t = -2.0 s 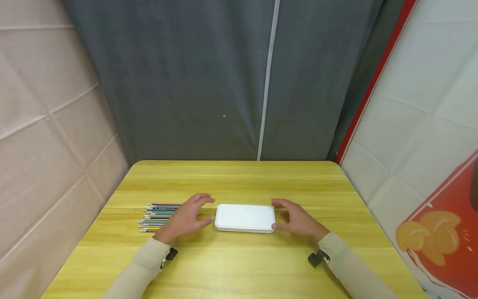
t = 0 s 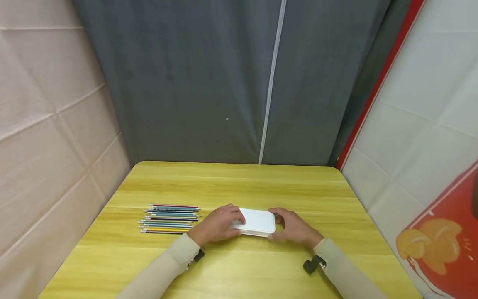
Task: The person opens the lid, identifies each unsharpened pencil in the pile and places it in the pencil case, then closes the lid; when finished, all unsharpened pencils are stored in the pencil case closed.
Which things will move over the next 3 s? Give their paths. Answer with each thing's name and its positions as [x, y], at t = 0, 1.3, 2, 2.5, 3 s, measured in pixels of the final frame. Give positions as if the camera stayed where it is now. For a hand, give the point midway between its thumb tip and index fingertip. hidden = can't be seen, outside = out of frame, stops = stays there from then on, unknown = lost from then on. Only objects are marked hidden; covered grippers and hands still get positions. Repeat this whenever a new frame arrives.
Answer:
left hand: [242, 232] [241, 228] [243, 226] [240, 222] [239, 213]

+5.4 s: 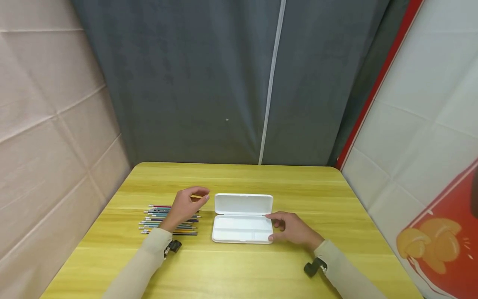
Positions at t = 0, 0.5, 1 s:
left hand: [209, 196] [192, 198] [175, 201]

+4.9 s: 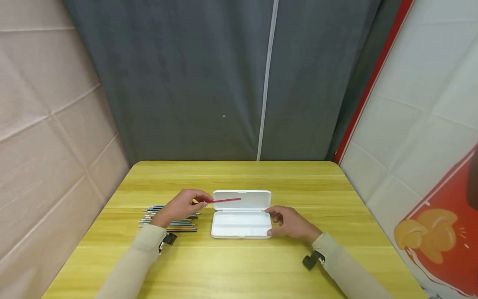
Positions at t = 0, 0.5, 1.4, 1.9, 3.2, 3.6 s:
red unsharpened pencil: [217, 201] [233, 208] [243, 218] [244, 220] hidden hidden
left hand: [209, 205] [227, 212] [237, 221] [239, 223] [233, 215] [222, 208]

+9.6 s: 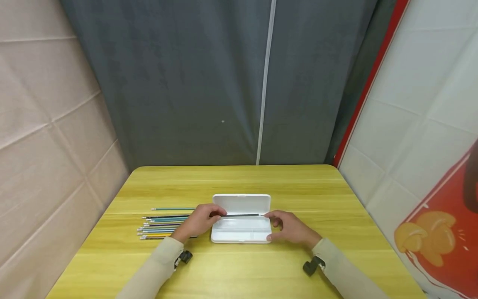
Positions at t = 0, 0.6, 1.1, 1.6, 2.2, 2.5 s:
black striped unsharpened pencil: [232, 215] [240, 220] [242, 225] stops
left hand: [223, 218] [230, 222] [233, 225] [232, 223] [224, 220] [209, 214]

